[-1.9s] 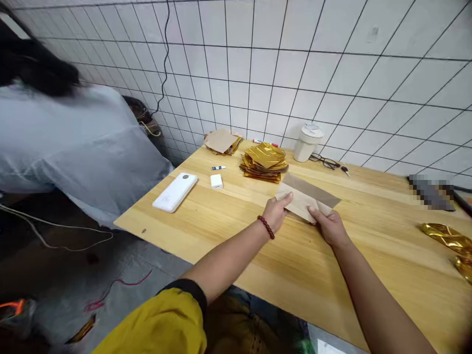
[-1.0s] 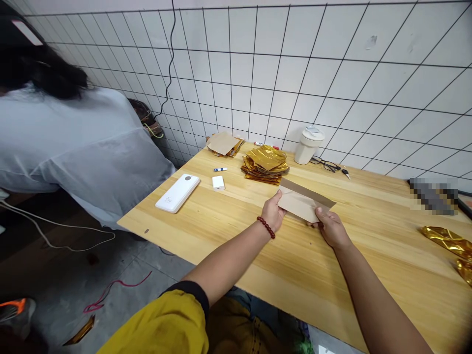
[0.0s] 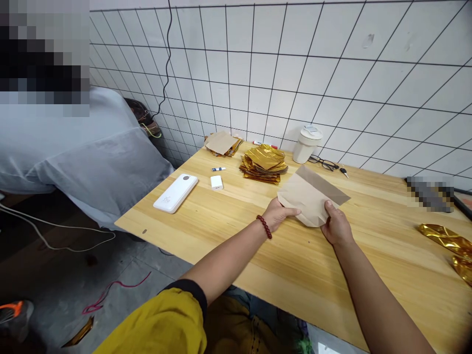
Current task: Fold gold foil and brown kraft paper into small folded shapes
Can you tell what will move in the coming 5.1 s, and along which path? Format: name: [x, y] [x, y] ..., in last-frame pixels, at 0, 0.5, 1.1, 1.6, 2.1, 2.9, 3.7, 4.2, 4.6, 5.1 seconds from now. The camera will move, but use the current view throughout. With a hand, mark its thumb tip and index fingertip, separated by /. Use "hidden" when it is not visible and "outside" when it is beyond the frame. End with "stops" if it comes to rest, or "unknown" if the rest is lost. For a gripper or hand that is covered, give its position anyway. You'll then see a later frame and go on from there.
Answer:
brown kraft paper sheet: [311, 196] [307, 199] [303, 199] [305, 198] [304, 199] [302, 196] [297, 201] [305, 202] [300, 199] [295, 190]
left hand: [304, 213]/[300, 195] [305, 211]/[300, 196] [281, 187]/[286, 188] [307, 207]/[302, 199] [288, 191]/[289, 191] [288, 192]/[283, 193] [290, 194]/[284, 188] [292, 192]/[285, 186] [297, 197]/[292, 193] [287, 190]/[288, 190]
right hand: [325, 200]/[316, 198] [319, 204]/[308, 204] [308, 210]/[308, 218] [305, 212]/[304, 204] [306, 211]/[308, 217] [314, 203]/[314, 210] [317, 203]/[318, 206] [311, 206]/[308, 201] [319, 202]/[315, 206] [292, 196]/[297, 190]

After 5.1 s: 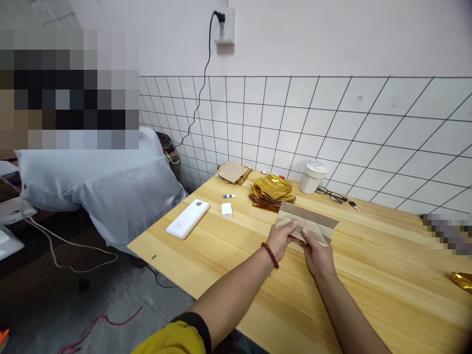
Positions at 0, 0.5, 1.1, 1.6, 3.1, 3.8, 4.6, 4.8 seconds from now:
brown kraft paper sheet: [306, 223] [303, 221] [301, 221] [300, 219] [297, 220] [293, 216] [297, 220] [297, 218]
left hand: [298, 222]/[298, 222] [299, 221]/[298, 222] [290, 217]/[288, 217] [283, 213]/[279, 212] [281, 213]/[281, 210] [299, 226]/[295, 220] [273, 212]/[278, 211] [270, 207]/[278, 208]
right hand: [303, 229]/[307, 223] [308, 227]/[310, 227] [310, 227]/[309, 228] [314, 227]/[311, 236] [315, 227]/[313, 231] [311, 228]/[312, 225] [308, 229]/[307, 231] [308, 228]/[306, 231]

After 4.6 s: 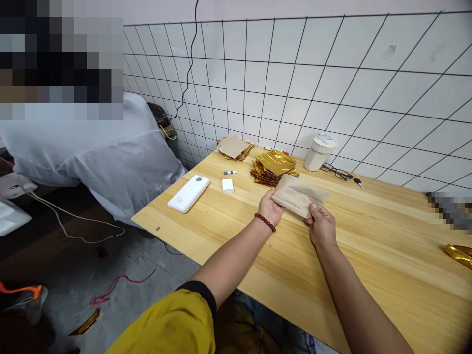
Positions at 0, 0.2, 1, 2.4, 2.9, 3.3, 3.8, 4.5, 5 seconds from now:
brown kraft paper sheet: [299, 196] [299, 193] [297, 196] [295, 193] [300, 197] [296, 193] [295, 196] [298, 193] [291, 188]
left hand: [275, 187]/[279, 187] [272, 183]/[280, 183] [286, 189]/[285, 186] [298, 197]/[294, 192] [289, 190]/[289, 186] [299, 196]/[299, 195] [272, 183]/[276, 183] [274, 181]/[282, 182] [288, 190]/[287, 187]
right hand: [311, 203]/[308, 206] [310, 202]/[307, 206] [301, 207]/[304, 213] [307, 204]/[309, 203] [306, 204]/[306, 202] [300, 206]/[300, 211] [304, 204]/[301, 209] [305, 203]/[301, 209] [314, 201]/[312, 202]

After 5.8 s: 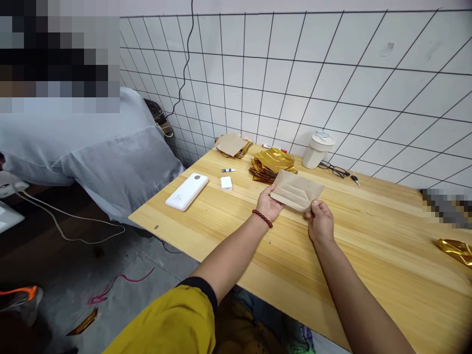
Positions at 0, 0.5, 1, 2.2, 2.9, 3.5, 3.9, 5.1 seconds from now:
left hand: [275, 184]/[280, 181] [271, 179]/[278, 178] [278, 179]/[285, 178] [302, 199]/[297, 192] [286, 187]/[284, 184] [276, 185]/[281, 182] [271, 183]/[278, 180] [299, 195]/[300, 192]
right hand: [312, 200]/[313, 206] [309, 200]/[308, 202] [305, 201]/[305, 204] [301, 204]/[304, 197] [300, 204]/[304, 196] [310, 199]/[305, 196] [299, 201]/[296, 204] [298, 202]/[300, 214]

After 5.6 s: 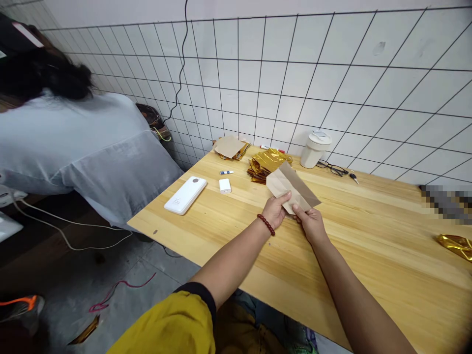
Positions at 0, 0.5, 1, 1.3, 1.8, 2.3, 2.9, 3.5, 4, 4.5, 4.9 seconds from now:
left hand: [292, 192]/[292, 191] [266, 181]/[274, 179] [267, 177]/[276, 177] [297, 196]/[294, 192] [267, 181]/[271, 179] [266, 179]/[272, 177] [298, 199]/[295, 200] [268, 181]/[268, 178] [267, 181]/[267, 178] [298, 198]/[295, 194] [290, 191]/[287, 190]

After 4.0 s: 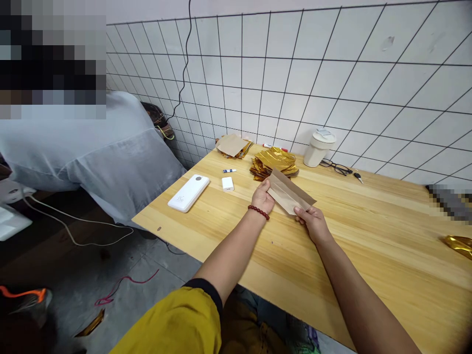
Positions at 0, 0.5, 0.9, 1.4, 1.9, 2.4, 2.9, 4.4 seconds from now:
brown kraft paper sheet: [290, 193] [298, 185] [291, 184] [295, 187] [295, 189] [299, 185] [296, 185] [305, 188]
left hand: [270, 179]/[269, 177] [301, 197]/[298, 192] [293, 189]/[290, 188] [275, 181]/[277, 178] [273, 181]/[277, 178] [282, 180]/[286, 182] [293, 189]/[292, 187] [304, 198]/[303, 197]
right hand: [294, 207]/[297, 216] [299, 203]/[298, 207] [296, 203]/[295, 213] [307, 199]/[303, 207] [307, 198]/[304, 209] [310, 197]/[306, 203] [304, 200]/[305, 209] [303, 201]/[306, 204]

